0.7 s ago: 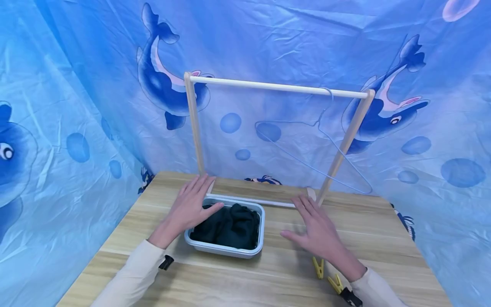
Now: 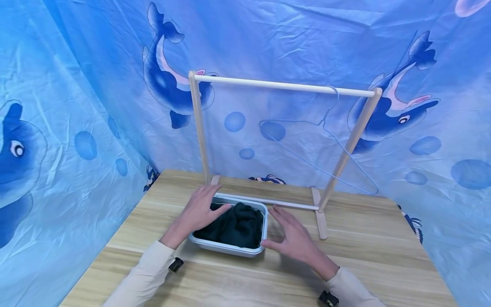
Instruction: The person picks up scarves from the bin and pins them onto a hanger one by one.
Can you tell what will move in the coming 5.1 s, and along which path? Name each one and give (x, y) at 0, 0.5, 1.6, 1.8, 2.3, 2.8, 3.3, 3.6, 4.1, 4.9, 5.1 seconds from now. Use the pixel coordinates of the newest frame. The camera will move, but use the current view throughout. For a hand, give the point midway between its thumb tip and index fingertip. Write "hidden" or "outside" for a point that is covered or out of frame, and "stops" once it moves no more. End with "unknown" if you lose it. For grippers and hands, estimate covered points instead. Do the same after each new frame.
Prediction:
left hand: (221, 197) (223, 200) (215, 213) (214, 215) (218, 206) (217, 207) (218, 209) (216, 214) (212, 214) (215, 202) (214, 201)
right hand: (261, 226) (257, 230) (255, 234) stops

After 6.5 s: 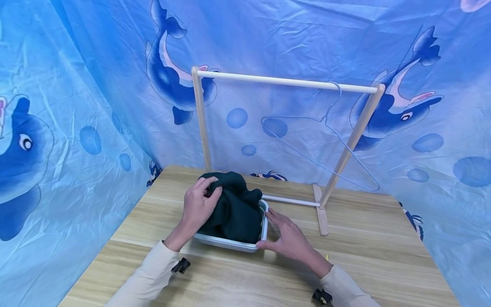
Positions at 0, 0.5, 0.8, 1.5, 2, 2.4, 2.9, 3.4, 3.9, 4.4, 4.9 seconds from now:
dark green scarf: (231, 209) (229, 204) (228, 201) (222, 193) (222, 193) (222, 194) (225, 193) (225, 194) (227, 193) stops
light blue wire hanger: (321, 139) (321, 139) (321, 139) (321, 139) (321, 139) (321, 139) (321, 139) (321, 139) (321, 139) (324, 137) (331, 126)
left hand: (215, 185) (212, 178) (209, 168) (202, 156) (202, 155) (203, 156) (205, 155) (206, 157) (209, 157) stops
right hand: (257, 229) (257, 230) (257, 229) (262, 224) (275, 207) (303, 182) (337, 150) (345, 143) (343, 146) (351, 139) (359, 129)

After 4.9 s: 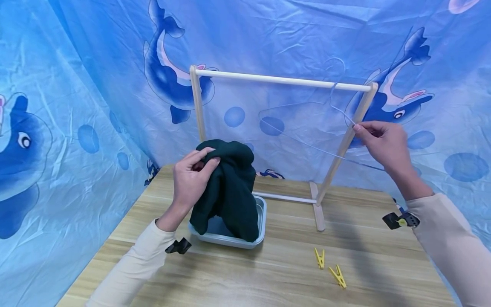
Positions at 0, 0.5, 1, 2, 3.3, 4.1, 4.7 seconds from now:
dark green scarf: (228, 189) (231, 187) (238, 189) (257, 200) (261, 208) (262, 203) (255, 207)
light blue wire hanger: (326, 124) (313, 132) (296, 146) (274, 159) (271, 164) (264, 172) (258, 174)
left hand: (210, 154) (213, 150) (221, 149) (242, 137) (248, 154) (249, 151) (244, 157)
right hand: (353, 126) (341, 137) (324, 150) (303, 164) (298, 171) (292, 182) (290, 185)

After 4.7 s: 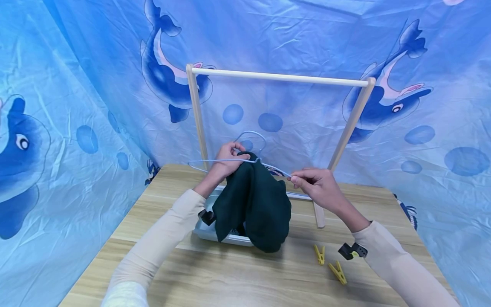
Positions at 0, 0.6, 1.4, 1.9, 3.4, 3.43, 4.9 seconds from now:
dark green scarf: (254, 204) (250, 211) (252, 215) (258, 213) (258, 211) (258, 211) (260, 216)
left hand: (242, 154) (242, 170) (251, 188) (252, 180) (239, 176) stops

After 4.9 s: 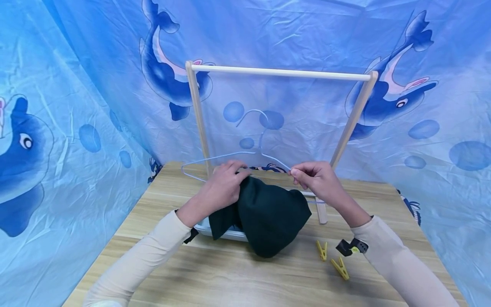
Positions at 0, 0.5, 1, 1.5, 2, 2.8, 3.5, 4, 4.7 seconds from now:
dark green scarf: (261, 215) (259, 214) (257, 217) (253, 208) (255, 217) (254, 211) (261, 208) (262, 204) (261, 208)
left hand: (241, 177) (248, 202) (250, 190) (245, 179) (253, 191) (258, 186) (257, 186) (210, 187) (214, 196)
right hand: (288, 174) (286, 175) (285, 177) (285, 176) (283, 175) (283, 174) (285, 167) (290, 164) (290, 168)

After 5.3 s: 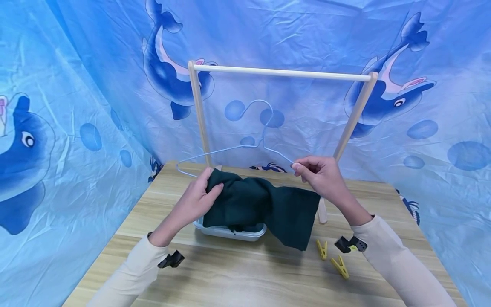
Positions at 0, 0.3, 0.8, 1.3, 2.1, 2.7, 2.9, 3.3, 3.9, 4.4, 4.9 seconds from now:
dark green scarf: (261, 206) (259, 200) (256, 203) (258, 200) (256, 195) (259, 196) (258, 197) (258, 197) (258, 195) (257, 199) (255, 201)
light blue wire hanger: (259, 159) (259, 160) (263, 150) (258, 153) (267, 147) (263, 149) (260, 149) (259, 148) (261, 146) (258, 150) (252, 156)
left hand: (215, 184) (218, 178) (212, 186) (207, 184) (208, 157) (205, 162) (228, 171) (276, 184) (275, 180) (282, 185) (282, 179)
right hand: (290, 166) (289, 166) (294, 157) (290, 159) (297, 155) (293, 155) (291, 156) (290, 154) (291, 154) (289, 155) (285, 163)

